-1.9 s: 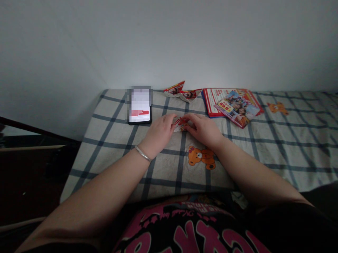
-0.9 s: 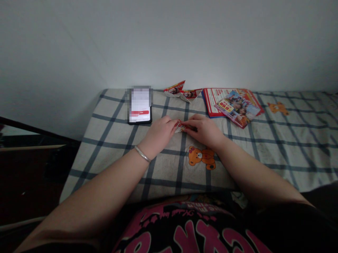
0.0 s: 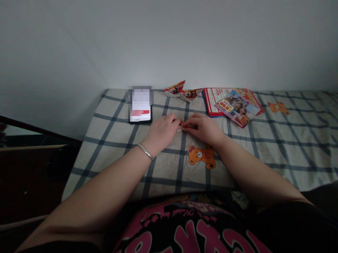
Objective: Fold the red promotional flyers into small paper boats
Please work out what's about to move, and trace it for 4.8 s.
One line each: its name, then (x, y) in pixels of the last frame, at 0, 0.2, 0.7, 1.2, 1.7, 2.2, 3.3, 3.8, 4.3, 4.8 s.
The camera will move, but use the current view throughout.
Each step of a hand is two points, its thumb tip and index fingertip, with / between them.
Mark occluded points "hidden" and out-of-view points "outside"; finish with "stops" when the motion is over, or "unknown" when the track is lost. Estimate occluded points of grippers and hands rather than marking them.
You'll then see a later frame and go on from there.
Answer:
left hand: (178, 126)/(179, 123) (178, 126)/(179, 123) (179, 129)/(179, 123) (179, 129)/(180, 123) (179, 129)/(179, 123) (174, 129)/(179, 120) (176, 135)/(178, 133) (175, 133)/(173, 136) (173, 132)/(172, 135) (170, 134)/(170, 135)
right hand: (184, 129)/(182, 127) (186, 129)/(182, 130) (188, 130)/(182, 131) (195, 128)/(191, 131) (194, 129)/(190, 130) (191, 131)/(191, 133) (191, 133)/(188, 133) (197, 130)/(198, 134) (202, 129)/(203, 133) (199, 128)/(202, 131)

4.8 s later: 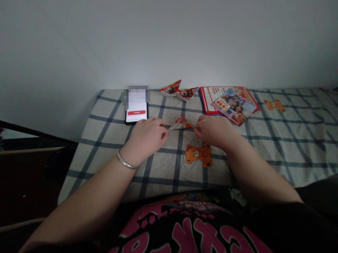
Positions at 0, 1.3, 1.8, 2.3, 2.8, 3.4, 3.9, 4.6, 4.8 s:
left hand: (166, 134)/(167, 135) (171, 129)/(176, 122) (171, 122)/(174, 117) (171, 124)/(171, 122) (171, 124)/(172, 122) (176, 128)/(176, 125) (174, 126)/(175, 118) (171, 126)/(178, 118) (171, 129)/(178, 125)
right hand: (196, 127)/(199, 130) (183, 125)/(180, 124) (181, 131)/(176, 126) (181, 130)/(175, 129) (182, 132)/(175, 128) (179, 130)/(175, 127) (177, 130)/(176, 123) (181, 124)/(178, 122) (181, 126)/(177, 126)

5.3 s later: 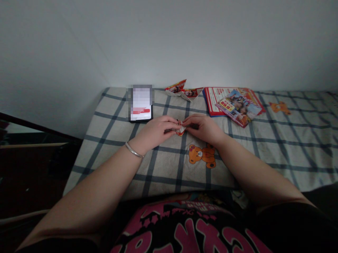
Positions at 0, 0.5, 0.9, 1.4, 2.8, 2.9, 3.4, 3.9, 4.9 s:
left hand: (176, 132)/(182, 129) (175, 134)/(179, 132) (175, 132)/(177, 132) (177, 135)/(178, 128) (175, 128)/(179, 122) (175, 127)/(179, 120) (172, 126)/(176, 110) (177, 124)/(180, 114) (180, 127)/(179, 129)
right hand: (186, 128)/(181, 128) (180, 133)/(178, 122) (179, 134)/(179, 125) (180, 134)/(183, 127) (179, 135)/(188, 129) (178, 135)/(188, 129) (178, 136)/(183, 125) (180, 126)/(182, 127) (185, 128)/(185, 131)

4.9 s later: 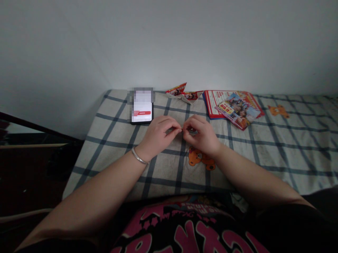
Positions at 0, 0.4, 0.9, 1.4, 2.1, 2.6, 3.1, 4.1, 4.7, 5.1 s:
left hand: (180, 129)/(179, 132) (174, 124)/(174, 126) (172, 128)/(173, 129) (170, 126)/(172, 129) (179, 133)/(178, 134) (179, 136)/(179, 136) (179, 136)/(176, 135) (178, 137)/(174, 137) (180, 138)/(174, 136) (178, 136)/(171, 133)
right hand: (185, 130)/(185, 133) (190, 127)/(191, 128) (188, 129)/(184, 130) (189, 124)/(194, 130) (183, 135)/(183, 131) (190, 135)/(186, 135) (189, 134)/(186, 134) (185, 135)/(186, 134) (195, 133)/(195, 134) (190, 135)/(189, 134)

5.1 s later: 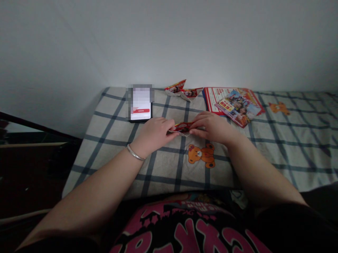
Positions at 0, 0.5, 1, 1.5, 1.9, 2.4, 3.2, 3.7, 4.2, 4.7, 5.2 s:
left hand: (177, 134)/(171, 131) (178, 135)/(170, 131) (177, 130)/(177, 116) (179, 132)/(178, 129) (180, 132)/(176, 131) (180, 130)/(177, 132) (166, 128)/(170, 131) (176, 132)/(173, 129) (180, 134)/(178, 132) (179, 137)/(175, 136) (175, 133)/(173, 135)
right hand: (190, 133)/(189, 132) (188, 132)/(187, 130) (188, 129)/(191, 129) (183, 132)/(184, 132) (183, 131)/(185, 133) (184, 131)/(188, 134) (196, 129)/(198, 137) (190, 129)/(193, 133) (184, 136)/(186, 136) (185, 135)/(186, 136) (189, 134)/(191, 135)

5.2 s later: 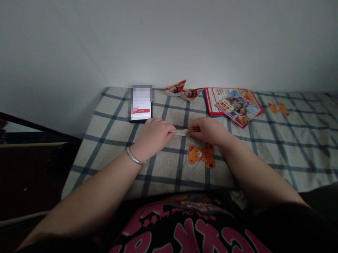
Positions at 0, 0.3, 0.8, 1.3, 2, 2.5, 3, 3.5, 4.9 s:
red flyer paper boat: (182, 132) (181, 130) (181, 126) (181, 123) (181, 125) (181, 111) (172, 95) (166, 94) (167, 96)
left hand: (175, 133)/(173, 135) (175, 130)/(172, 130) (175, 132)/(178, 114) (173, 127)/(176, 118) (173, 125)/(176, 118) (171, 122)/(174, 121) (176, 130)/(181, 130) stops
right hand: (189, 134)/(191, 135) (190, 132)/(192, 133) (186, 135)/(183, 117) (187, 131)/(185, 126) (187, 134)/(184, 125) (190, 118)/(188, 119) (179, 100)/(176, 101) (177, 101)/(171, 98) (199, 103)/(194, 102)

